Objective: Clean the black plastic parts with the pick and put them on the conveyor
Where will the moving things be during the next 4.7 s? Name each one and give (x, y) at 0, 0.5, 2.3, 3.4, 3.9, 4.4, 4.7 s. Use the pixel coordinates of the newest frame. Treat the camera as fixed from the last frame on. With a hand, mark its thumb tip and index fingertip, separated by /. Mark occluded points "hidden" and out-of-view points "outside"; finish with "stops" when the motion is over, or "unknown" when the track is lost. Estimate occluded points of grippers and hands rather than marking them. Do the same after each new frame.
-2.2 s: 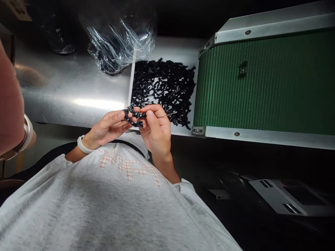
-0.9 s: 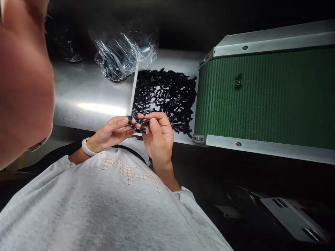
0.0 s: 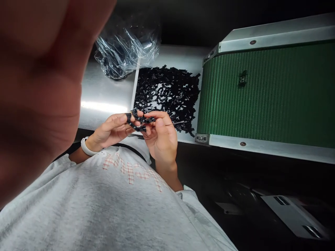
thin metal pick: (169, 125) (171, 125) hidden (148, 113) hidden hidden hidden
left hand: (131, 115)/(129, 121) (131, 114)/(130, 120) (119, 115)/(120, 116) (128, 115)/(129, 115) (139, 114)/(137, 114) (133, 113)/(133, 110) (133, 115)/(130, 112)
right hand: (158, 117)/(146, 118) (158, 115)/(147, 118) (143, 73)/(144, 70) (143, 110)/(143, 110) (135, 116)/(138, 115) (143, 115)/(139, 112) (132, 116)/(134, 114)

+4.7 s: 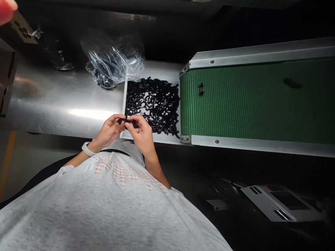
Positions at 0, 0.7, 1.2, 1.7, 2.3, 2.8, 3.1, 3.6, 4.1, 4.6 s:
thin metal pick: hidden (138, 126) (144, 125) (141, 122) (140, 122) (141, 121) (141, 122) (140, 121) (155, 118) (157, 132)
bunch of black plastic parts: (128, 122) (125, 126) (126, 122) (127, 122) (127, 124) (129, 125) (128, 124) (128, 126) (128, 123) (130, 131)
left hand: (126, 121)/(123, 118) (123, 123)/(125, 130) (119, 124)/(122, 126) (121, 123)/(125, 124) (123, 126)/(130, 128) (124, 123)/(128, 128) (123, 121)/(127, 127) (122, 122)/(126, 128) (123, 118)/(127, 125) (123, 122)/(127, 135)
right hand: (124, 122)/(126, 120) (135, 122)/(126, 120) (135, 122)/(133, 114) (130, 123)/(130, 119) (128, 123)/(129, 118) (130, 119)/(133, 119) (130, 119)/(134, 120) (131, 118)/(132, 120) (165, 115)/(147, 116) (147, 129)/(140, 126)

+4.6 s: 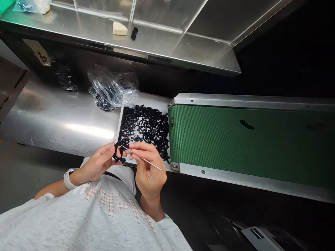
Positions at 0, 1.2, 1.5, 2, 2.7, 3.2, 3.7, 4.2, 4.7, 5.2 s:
thin metal pick: (142, 158) (139, 161) (138, 159) (137, 159) (136, 157) (138, 157) (150, 169) (152, 168) (145, 174) (144, 172)
left hand: (114, 145)/(117, 157) (119, 150)/(120, 161) (118, 149)/(119, 159) (118, 149)/(118, 159) (117, 147)/(118, 157) (118, 147)/(119, 157) (120, 147)/(120, 158) (116, 148)/(116, 160) (117, 148)/(118, 162) (118, 151)/(121, 162)
right hand: (135, 154)/(128, 151) (130, 155)/(127, 155) (131, 153)/(125, 155) (129, 152)/(125, 156) (129, 151)/(123, 153) (128, 150)/(126, 153) (141, 162)/(137, 163) (140, 161)/(140, 161) (135, 164)/(134, 164) (134, 161)/(133, 163)

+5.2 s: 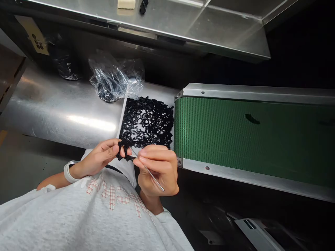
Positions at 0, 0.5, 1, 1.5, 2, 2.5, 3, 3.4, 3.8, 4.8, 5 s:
thin metal pick: (148, 170) (147, 163) (148, 159) (147, 159) (166, 167) (138, 142) (138, 143) (135, 142) (137, 138) (160, 145) (150, 144)
bunch of black plastic parts: (125, 150) (125, 147) (125, 146) (126, 145) (122, 142) (124, 148) (124, 148) (123, 149) (124, 150) (124, 152) (120, 152)
left hand: (119, 145)/(122, 157) (121, 144)/(123, 156) (123, 142)/(124, 154) (123, 142)/(124, 153) (119, 135)/(118, 147) (120, 139)/(120, 152) (121, 139)/(119, 151) (121, 139)/(120, 151) (121, 141)/(120, 154) (119, 145)/(121, 160) (116, 141)/(115, 156)
right hand: (137, 157)/(136, 160) (141, 152)/(135, 155) (142, 150)/(137, 153) (136, 147)/(138, 154) (156, 155)/(149, 157) (130, 139)/(131, 146) (130, 141)/(131, 145) (126, 139)/(127, 142) (136, 135)/(128, 142) (159, 143)/(140, 145) (152, 143)/(137, 144)

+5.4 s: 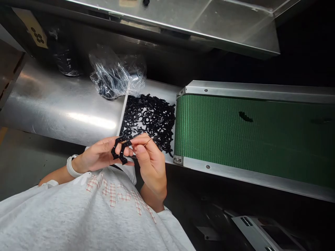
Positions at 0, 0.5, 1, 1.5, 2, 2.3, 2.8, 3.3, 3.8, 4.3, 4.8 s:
thin metal pick: (142, 145) (144, 146) (137, 146) (132, 146) hidden hidden hidden hidden hidden (134, 150) (136, 149)
bunch of black plastic parts: (121, 149) (123, 150) (121, 139) (122, 138) (124, 138) (128, 138) (128, 137) (129, 145) (125, 144) stops
left hand: (115, 139)/(114, 154) (119, 140)/(117, 154) (116, 130)/(117, 143) (118, 134)/(120, 145) (119, 133)/(122, 144) (122, 135)/(126, 136) (120, 136)/(126, 139) (124, 143)/(131, 147) (122, 144)/(127, 148) stops
right hand: (138, 143)/(129, 145) (132, 145)/(130, 146) (125, 149)/(128, 150) (118, 150)/(121, 145) (121, 144)/(116, 140) (124, 142)/(119, 141) (132, 141)/(129, 145) (128, 147)/(126, 149) (126, 152)/(122, 154) (121, 150)/(119, 139) (126, 147)/(121, 145)

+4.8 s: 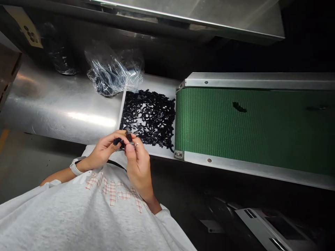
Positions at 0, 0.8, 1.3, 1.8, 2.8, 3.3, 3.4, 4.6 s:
thin metal pick: (135, 145) (144, 142) (135, 145) (140, 148) (135, 144) (132, 143) (130, 141) (133, 136)
bunch of black plastic parts: (124, 141) (127, 137) (124, 140) (120, 141) (119, 141) (118, 138) (118, 136) (120, 135)
right hand: (124, 143)/(119, 141) (133, 137)/(131, 137) (127, 139)/(125, 141) (122, 149)/(123, 145) (127, 144)/(124, 150) (125, 141)/(118, 146) (125, 139)/(117, 143) (129, 135)/(121, 145)

